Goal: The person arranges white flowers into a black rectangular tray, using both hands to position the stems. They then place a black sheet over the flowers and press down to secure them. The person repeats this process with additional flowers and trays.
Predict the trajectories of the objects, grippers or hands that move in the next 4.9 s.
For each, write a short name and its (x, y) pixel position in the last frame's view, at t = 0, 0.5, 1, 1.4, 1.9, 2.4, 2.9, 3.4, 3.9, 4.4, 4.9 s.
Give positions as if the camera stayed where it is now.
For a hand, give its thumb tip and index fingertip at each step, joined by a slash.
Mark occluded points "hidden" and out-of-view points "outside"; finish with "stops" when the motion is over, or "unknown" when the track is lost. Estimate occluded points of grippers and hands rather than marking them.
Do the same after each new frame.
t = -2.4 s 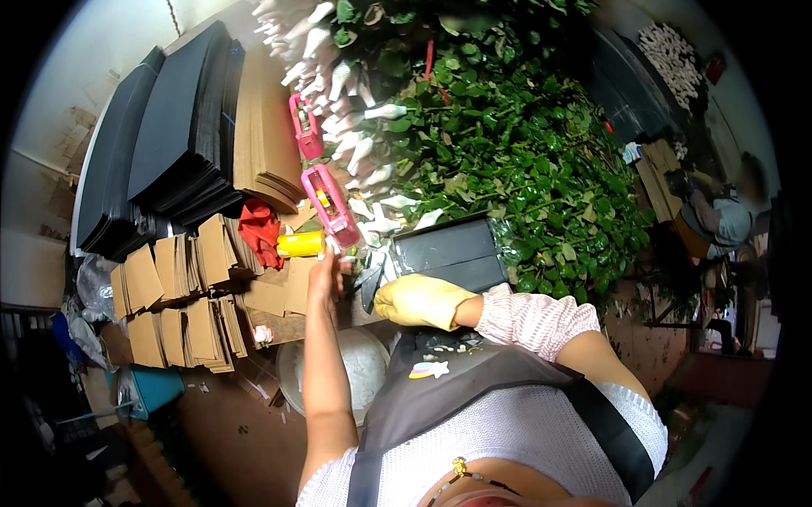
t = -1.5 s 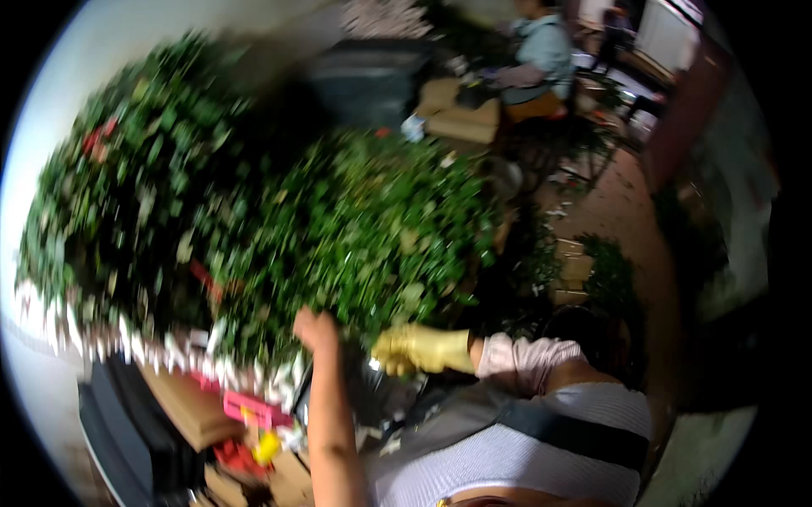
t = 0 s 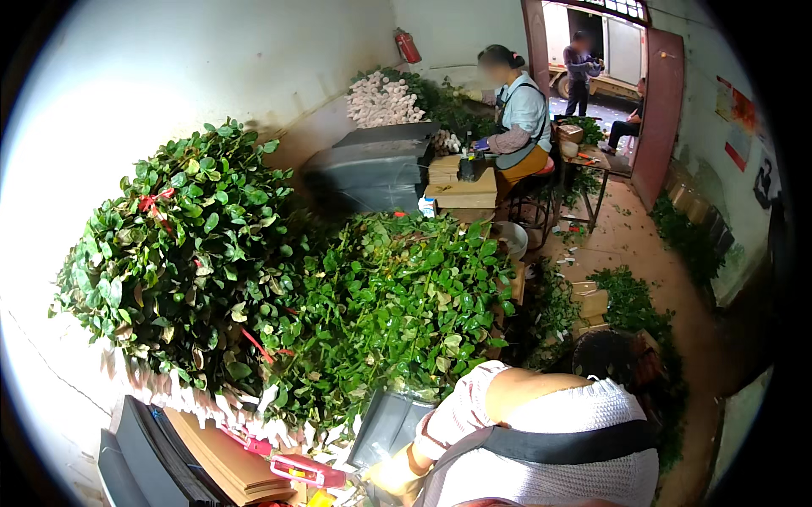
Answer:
rose bouquet in black wrap: (391, 431) (398, 408) (528, 369) (660, 323) (654, 320) (646, 305) (681, 294) (682, 360) (637, 389) hidden hidden
loose leafy rose stem: hidden hidden hidden hidden hidden hidden (561, 319) (641, 294) (535, 313) (384, 324) hidden
left hand: (357, 449)/(349, 444) (351, 447)/(354, 433) (438, 380)/(488, 345) (632, 329)/(653, 280) (578, 277)/(615, 274) (465, 328)/(453, 307) (543, 323)/(546, 322) (589, 335)/(590, 336) (521, 375)/(514, 373) (349, 396)/(338, 390) (261, 502)/(235, 498)
right hand: outside/(393, 490) (410, 461)/(396, 449) (561, 336)/(534, 346) (669, 289)/(649, 287) (683, 302)/(661, 294) (685, 278)/(655, 274) (708, 283)/(687, 279) (702, 365)/(698, 362) (655, 403)/(655, 409) (616, 324)/(617, 321) (426, 461)/(397, 450)

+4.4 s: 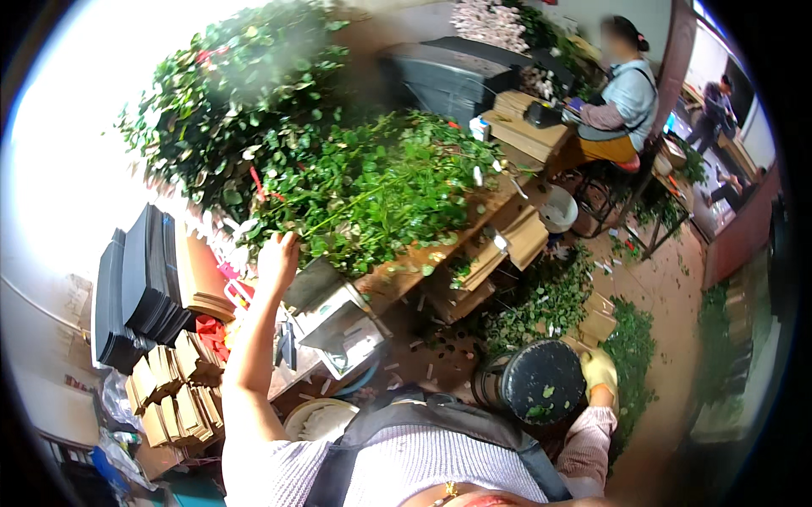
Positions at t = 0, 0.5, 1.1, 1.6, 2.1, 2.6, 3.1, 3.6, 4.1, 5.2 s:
black corrugated wrapping sheet: hidden hidden (107, 297) (115, 261) (309, 190) (309, 267) (338, 311) (342, 312) (340, 299) (344, 277)
left hand: (300, 247)/(294, 238) (194, 302)/(178, 290) (124, 328)/(112, 331) (153, 261)/(140, 268) (214, 295)/(196, 271) (287, 301)/(317, 315) (337, 327)/(330, 317) (356, 329)/(336, 303) (355, 331)/(337, 302) (360, 324)/(346, 303)
right hand: (586, 355)/(590, 355) (327, 339)/(314, 316) (346, 339)/(331, 325) (255, 324)/(237, 272) (351, 137)/(344, 118) (280, 203)/(277, 201) (301, 280)/(306, 281) (319, 287)/(313, 275) (342, 345)/(339, 334) (257, 366)/(248, 364)

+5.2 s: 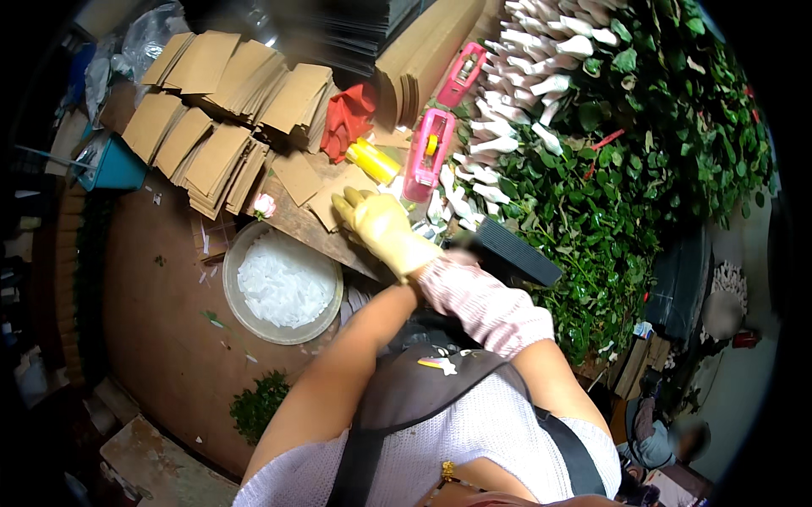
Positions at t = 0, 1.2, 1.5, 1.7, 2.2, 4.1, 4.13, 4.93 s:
black corrugated wrapping sheet: (501, 257) (496, 287) (499, 295) (506, 296) (501, 294) (503, 283) stops
small brown cardboard piece: (345, 196) (451, 282) (455, 273) (461, 277) (459, 276) (472, 265) stops
long-stemmed pale rose: hidden hidden hidden hidden (557, 200) (480, 314) stops
long-stemmed pale rose: hidden hidden hidden hidden hidden (565, 220) (564, 221) (530, 322)
left hand: (456, 298)/(471, 268) (430, 272)/(441, 268) (426, 281)/(440, 268) (427, 283)/(447, 270) (428, 281)/(447, 268) (430, 293)/(432, 281) (431, 292)/(433, 280) (435, 294)/(449, 257)
right hand: (352, 222)/(345, 206) (466, 278)/(467, 281) (582, 245)/(590, 232) (535, 271)/(538, 259) (565, 206)/(562, 199) (564, 238)/(562, 229) (561, 242)/(558, 231) (544, 333)/(540, 325)

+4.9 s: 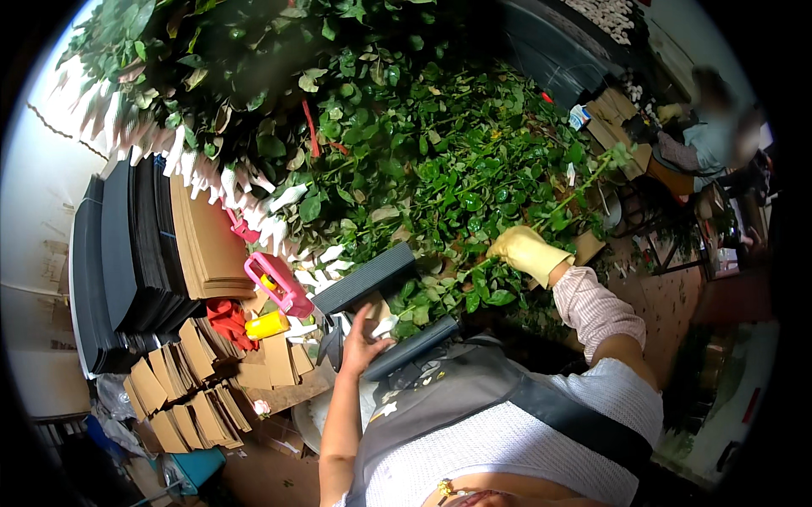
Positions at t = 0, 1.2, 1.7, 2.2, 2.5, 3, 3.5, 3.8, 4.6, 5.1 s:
long-stemmed pale rose: (482, 264) (453, 292) hidden hidden hidden hidden hidden hidden hidden hidden
long-stemmed pale rose: hidden (398, 176) (456, 270) (437, 292) hidden hidden hidden hidden hidden hidden
long-stemmed pale rose: (355, 171) (355, 171) (355, 171) (353, 160) (407, 266) (437, 288) hidden hidden hidden hidden
long-stemmed pale rose: hidden hidden hidden hidden hidden hidden (397, 170) (423, 119) (417, 286) (411, 280)
left hand: (392, 340)/(373, 309) (384, 329)/(383, 322) (387, 330)/(376, 310) (377, 326)/(373, 314) (373, 328)/(364, 315) (373, 325)/(364, 308) (374, 331)/(364, 317) (373, 327)/(363, 310) (383, 318)/(370, 301) (362, 308)/(366, 313)
right hand: (501, 255)/(491, 255) (462, 143)/(449, 127) (491, 255)/(486, 251) (370, 143)/(364, 132) (418, 254)/(418, 257) (435, 232)/(438, 225) (414, 167)/(403, 166) (473, 110)/(442, 103) (391, 303)/(398, 292) (392, 295)/(394, 282)

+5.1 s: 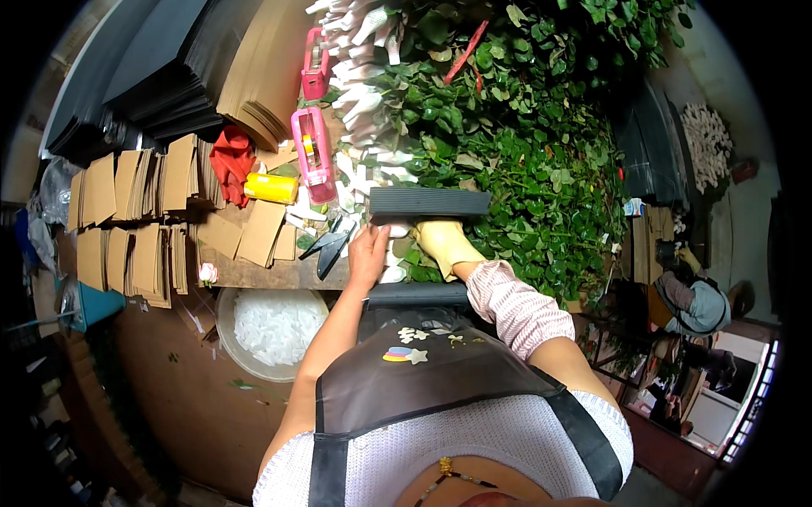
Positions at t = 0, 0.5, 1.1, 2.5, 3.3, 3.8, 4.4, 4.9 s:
long-stemmed pale rose: (438, 231) (430, 234) (424, 238) (419, 230) stops
white foam bud sleeves: (393, 232) (362, 230) (365, 245) (365, 290) (366, 282) (284, 310) hidden hidden
left hand: (384, 227)/(380, 234) (372, 227)/(364, 225) (372, 238)/(366, 242) (381, 274)/(383, 276) (379, 265)/(377, 272) (292, 312)/(280, 312) (404, 255)/(387, 236) (411, 255)/(401, 235)
right hand: (412, 233)/(419, 223) (414, 229)/(414, 221) (408, 247)/(415, 236) (414, 274)/(413, 265) (414, 274)/(417, 269) (410, 252)/(414, 242) (413, 250)/(414, 236) (419, 248)/(417, 244)

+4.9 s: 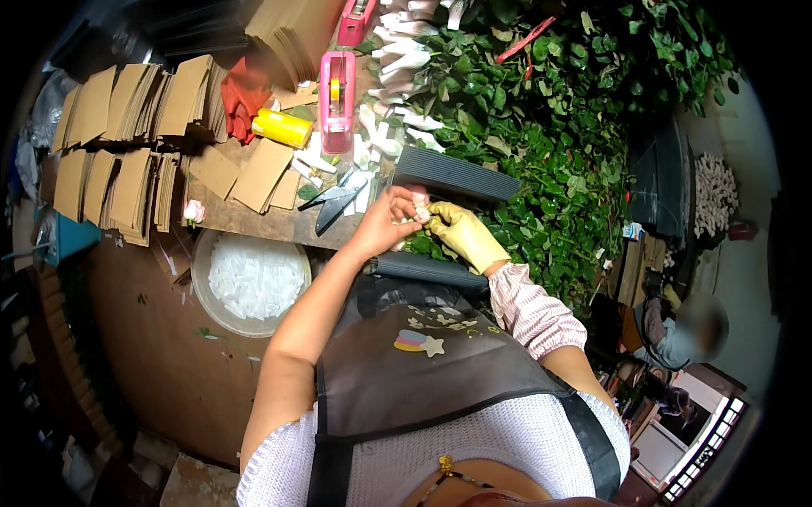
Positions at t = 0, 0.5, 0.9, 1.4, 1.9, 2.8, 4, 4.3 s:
long-stemmed pale rose: (444, 200) (444, 200) (444, 200) (444, 200) (444, 200) (428, 200) (409, 199) (412, 203)
left hand: (418, 227)/(411, 204) (421, 219)/(422, 213) (337, 214)/(334, 187) (393, 242)/(375, 194) (389, 248)/(387, 212) (392, 230)/(374, 194) (390, 205)/(376, 186) (386, 201)/(375, 187)
right hand: (428, 221)/(426, 216) (428, 217)/(426, 210) (416, 248)/(420, 238) (412, 245)/(410, 242) (401, 230)/(397, 220) (403, 213)/(411, 206) (404, 211)/(402, 201) (480, 216)/(481, 216)

